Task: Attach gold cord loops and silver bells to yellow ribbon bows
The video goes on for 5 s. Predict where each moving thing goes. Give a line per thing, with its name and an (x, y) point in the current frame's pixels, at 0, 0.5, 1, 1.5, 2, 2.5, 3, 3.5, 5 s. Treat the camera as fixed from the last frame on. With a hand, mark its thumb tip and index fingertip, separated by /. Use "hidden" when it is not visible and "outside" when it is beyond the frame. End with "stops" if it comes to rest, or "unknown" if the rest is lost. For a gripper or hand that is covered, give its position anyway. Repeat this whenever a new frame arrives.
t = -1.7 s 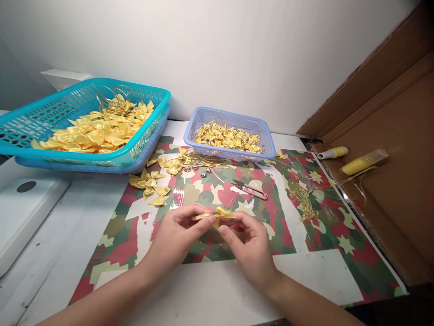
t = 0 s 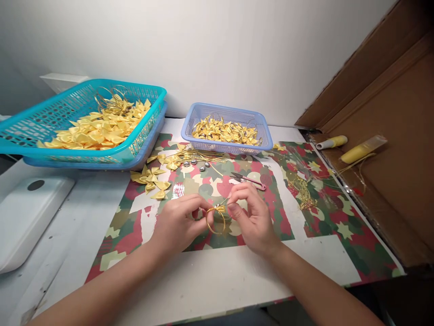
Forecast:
yellow ribbon bow with gold cord and bell: (219, 212) (219, 211) (219, 211) (216, 212) (217, 210) (219, 178) (226, 181) (217, 176) (213, 183)
left hand: (216, 211)/(210, 217) (213, 209)/(209, 216) (212, 211)/(207, 218) (210, 213)/(207, 215) (193, 194)/(201, 184) (221, 149)/(212, 168) (231, 178)/(226, 185) (216, 158)/(215, 170) (213, 172)/(208, 188)
right hand: (231, 202)/(228, 209) (268, 187)/(264, 191) (273, 181)/(263, 179) (263, 157)/(255, 158) (226, 145)/(219, 149) (236, 136)/(229, 141) (218, 159)/(212, 159) (217, 163)/(219, 165) (221, 161)/(226, 163)

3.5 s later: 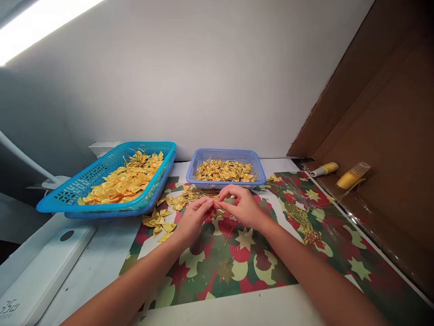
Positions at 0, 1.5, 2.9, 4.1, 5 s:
left hand: (215, 199)/(216, 209) (214, 211)/(210, 228) (219, 208)/(224, 222) (220, 222)/(222, 211) (219, 223)/(227, 213)
right hand: (216, 203)/(219, 205) (221, 200)/(225, 202) (218, 205)/(220, 208) (230, 198)/(232, 202) (231, 192)/(234, 196)

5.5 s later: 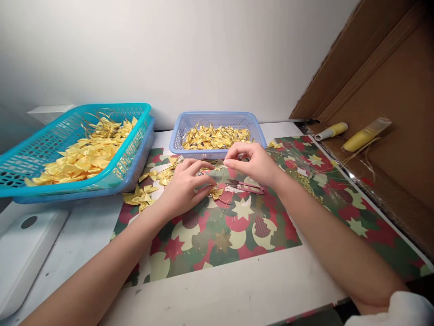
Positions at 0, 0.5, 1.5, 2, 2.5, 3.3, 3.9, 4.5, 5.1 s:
yellow ribbon bow with gold cord and bell: (216, 193) (216, 193) (217, 193) (218, 194) (218, 193) (217, 194) (219, 194) (219, 197) (226, 232)
left hand: (212, 186)/(215, 188) (208, 191)/(215, 191) (226, 186)/(223, 184) (222, 188)/(221, 186) (218, 187)/(217, 188) (219, 185)/(219, 183) (214, 190)/(217, 187) (214, 192)/(214, 194) (237, 239)/(243, 235)
right hand: (223, 162)/(228, 166) (230, 155)/(235, 158) (233, 151)/(238, 155) (240, 145)/(245, 148) (240, 146)/(243, 150) (238, 146)/(242, 150) (244, 138)/(250, 142) (254, 128)/(258, 135) (233, 180)/(236, 175)

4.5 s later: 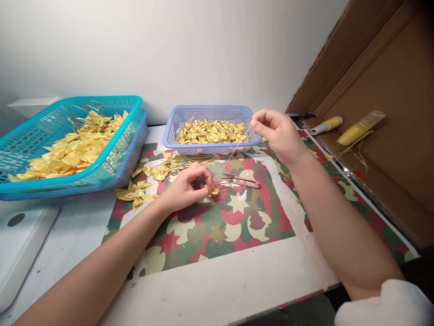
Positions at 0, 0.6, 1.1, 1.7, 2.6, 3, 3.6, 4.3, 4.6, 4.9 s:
yellow ribbon bow with gold cord and bell: (213, 191) (221, 225) (216, 220) (211, 215) (211, 217) (214, 219) (227, 205) stops
pink thread snips: (241, 181) (241, 181) (251, 172) (235, 206) (236, 203) (247, 181) stops
left hand: (209, 187)/(209, 189) (232, 232)/(238, 228) (228, 223)/(235, 208) (222, 214)/(229, 196) (227, 215)/(230, 196) (202, 194)/(202, 187) (211, 202)/(214, 183) (224, 206)/(227, 207) (220, 206)/(224, 205) (217, 208)/(223, 210)
right hand: (248, 121)/(253, 128) (228, 175)/(231, 169) (260, 175)/(256, 178) (242, 205)/(251, 216) (245, 198)/(255, 211) (249, 184)/(249, 176) (236, 199)/(242, 210) (246, 210)/(254, 211) (234, 211)/(239, 218) (235, 208)/(235, 212)

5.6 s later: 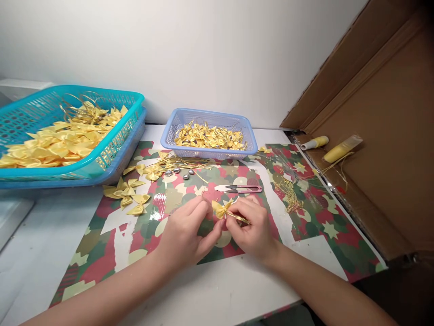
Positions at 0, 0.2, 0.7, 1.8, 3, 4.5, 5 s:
left hand: (218, 218)/(209, 226) (217, 216)/(211, 226) (216, 219)/(212, 225) (222, 219)/(212, 231) (216, 212)/(217, 214) (218, 216)/(213, 226) (217, 216)/(213, 226)

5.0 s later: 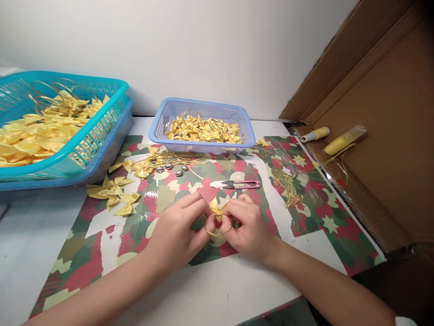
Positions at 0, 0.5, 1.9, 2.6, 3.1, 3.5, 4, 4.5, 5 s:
yellow ribbon bow with gold cord and bell: (217, 210) (218, 210) (216, 212) (218, 210) (217, 220) (220, 211) (215, 213) stops
left hand: (212, 215)/(208, 226) (214, 216)/(207, 228) (210, 215)/(207, 228) (208, 216)/(205, 229) (220, 224)/(217, 222) (219, 212)/(212, 210) (214, 217)/(203, 218) (213, 210)/(200, 229) (215, 211)/(207, 231)
right hand: (224, 215)/(231, 229) (225, 216)/(231, 228) (228, 216)/(221, 221) (232, 212)/(227, 218) (225, 215)/(219, 219) (225, 221)/(226, 213) (229, 215)/(223, 219) (230, 211)/(223, 215) (222, 214)/(220, 216)

